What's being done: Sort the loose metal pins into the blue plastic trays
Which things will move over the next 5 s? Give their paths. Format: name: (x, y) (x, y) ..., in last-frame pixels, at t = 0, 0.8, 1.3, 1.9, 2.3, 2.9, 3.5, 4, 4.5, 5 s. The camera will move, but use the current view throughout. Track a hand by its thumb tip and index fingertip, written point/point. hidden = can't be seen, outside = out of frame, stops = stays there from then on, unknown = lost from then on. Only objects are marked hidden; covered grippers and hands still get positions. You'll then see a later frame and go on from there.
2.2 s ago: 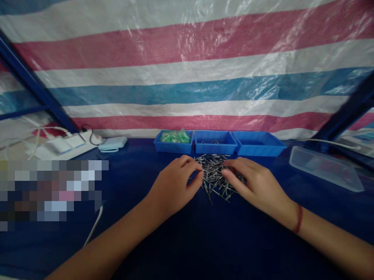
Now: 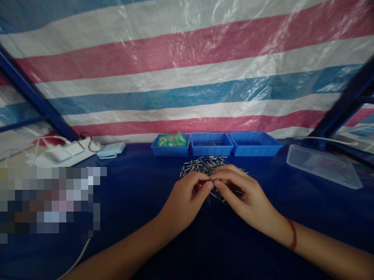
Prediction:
metal pin: (213, 180) (211, 145) hidden hidden hidden hidden hidden hidden hidden hidden
metal pin: hidden hidden hidden hidden (206, 179) (210, 179) (209, 176) (219, 147) hidden hidden
left hand: (212, 184)/(214, 184) (191, 180)/(191, 183) (192, 182)/(197, 175) (193, 181)/(191, 183) (204, 179)/(203, 182) (209, 179)/(207, 183) (207, 181)/(206, 179) (206, 180)/(203, 166) (185, 175)/(191, 174) (189, 182)/(191, 178)
right hand: (217, 184)/(210, 182) (215, 149)/(214, 141) (213, 179)/(207, 172) (213, 184)/(205, 177) (210, 186)/(205, 184) (211, 181)/(208, 179) (211, 177)/(210, 174) (223, 151)/(221, 151) (223, 154)/(219, 155) (221, 166)/(215, 164)

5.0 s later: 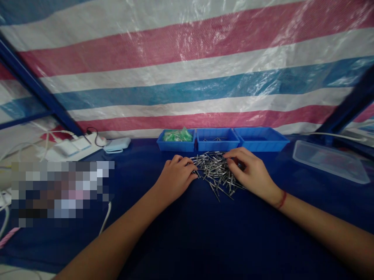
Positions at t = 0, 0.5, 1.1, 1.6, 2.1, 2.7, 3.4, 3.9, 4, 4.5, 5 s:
metal pin: hidden hidden (216, 169) (215, 168) (225, 137) hidden hidden hidden hidden hidden hidden
left hand: (196, 175)/(198, 172) (201, 168)/(199, 171) (214, 173)/(214, 172) (213, 171)/(213, 171) (206, 166)/(202, 152) (198, 175)/(200, 176) (213, 172)/(215, 172) (220, 177)/(219, 165) (221, 176)/(220, 170) (217, 173)/(219, 172) (218, 176)/(222, 175)
right hand: (229, 161)/(223, 159) (230, 165)/(222, 163) (220, 170)/(215, 170) (220, 170)/(214, 169) (231, 142)/(226, 143) (235, 158)/(231, 155) (224, 178)/(216, 175) (224, 176)/(218, 178) (224, 176)/(218, 179) (224, 175)/(221, 177) (226, 180)/(226, 180)

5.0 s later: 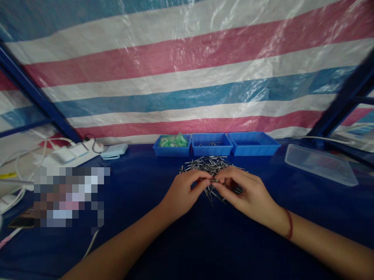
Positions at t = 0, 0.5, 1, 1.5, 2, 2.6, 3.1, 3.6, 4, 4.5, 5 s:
metal pin: hidden hidden hidden hidden hidden hidden (208, 174) (210, 173) (219, 142) hidden hidden
left hand: (210, 180)/(214, 180) (193, 167)/(195, 159) (199, 176)/(203, 173) (194, 176)/(197, 175) (196, 177)/(196, 177) (200, 169)/(203, 170) (211, 178)/(212, 178) (208, 175)/(210, 174) (200, 167)/(199, 156) (194, 171)/(195, 169) (194, 172)/(194, 172)
right hand: (217, 185)/(216, 184) (214, 135)/(220, 141) (223, 165)/(221, 168) (220, 168)/(218, 172) (220, 170)/(217, 173) (213, 174)/(211, 171) (212, 178)/(209, 174) (212, 176)/(209, 176) (223, 145)/(220, 149) (225, 165)/(223, 159) (221, 175)/(216, 171)

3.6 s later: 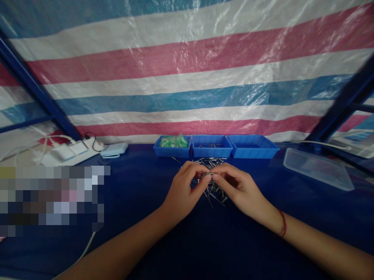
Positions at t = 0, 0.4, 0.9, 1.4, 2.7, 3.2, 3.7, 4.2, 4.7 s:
metal pin: (210, 174) (220, 145) hidden hidden hidden hidden hidden hidden hidden
metal pin: hidden hidden hidden hidden (213, 178) (215, 180) (214, 180) (217, 150) hidden
left hand: (209, 176)/(210, 175) (200, 169)/(200, 158) (194, 172)/(195, 170) (194, 173)/(194, 174) (211, 180)/(216, 166) (214, 184)/(217, 171) (213, 184)/(212, 184) (208, 180)/(207, 167) (198, 182)/(201, 180)
right hand: (213, 177)/(209, 177) (224, 147)/(221, 151) (225, 167)/(223, 162) (220, 177)/(216, 173) (219, 181)/(215, 180) (218, 182)/(216, 184) (220, 182)/(217, 182) (222, 154)/(218, 155) (224, 164)/(221, 162)

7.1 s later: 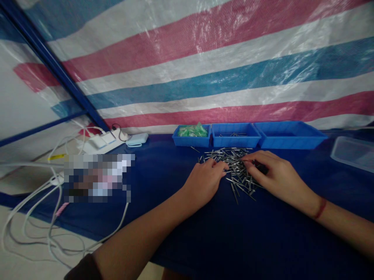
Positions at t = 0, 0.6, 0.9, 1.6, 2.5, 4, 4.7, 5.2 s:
metal pin: hidden (240, 164) (242, 164) (239, 151) hidden hidden hidden hidden
left hand: (224, 172)/(228, 169) (236, 168)/(239, 164) (239, 171)/(239, 166) (234, 166)/(233, 153) (220, 175)/(222, 174) (222, 174)/(224, 177) (240, 174)/(240, 158) (240, 172)/(243, 171)
right hand: (246, 163)/(241, 163) (241, 167)/(237, 170) (245, 168)/(240, 169) (247, 156)/(239, 160) (253, 152)/(248, 152) (249, 160)/(244, 154) (243, 174)/(240, 179) (244, 177)/(241, 183)

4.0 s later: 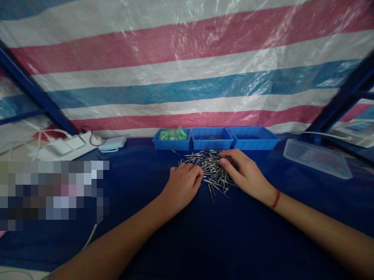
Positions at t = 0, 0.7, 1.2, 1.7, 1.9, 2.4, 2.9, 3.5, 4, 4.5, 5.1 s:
left hand: (200, 176)/(202, 178) (214, 175)/(214, 160) (213, 173)/(216, 172) (212, 173)/(215, 173) (210, 171)/(213, 164) (199, 164)/(203, 162) (194, 171)/(196, 171) (194, 168)/(193, 170) (208, 171)/(210, 172) (213, 172)/(213, 172) (211, 173)/(214, 171)
right hand: (222, 161)/(218, 156) (216, 175)/(214, 180) (217, 177)/(215, 184) (220, 175)/(219, 175) (222, 172)/(226, 174) (223, 141)/(226, 137) (232, 156)/(229, 156) (225, 165)/(221, 166) (219, 178)/(216, 181) (220, 177)/(216, 178) (223, 172)/(220, 171)

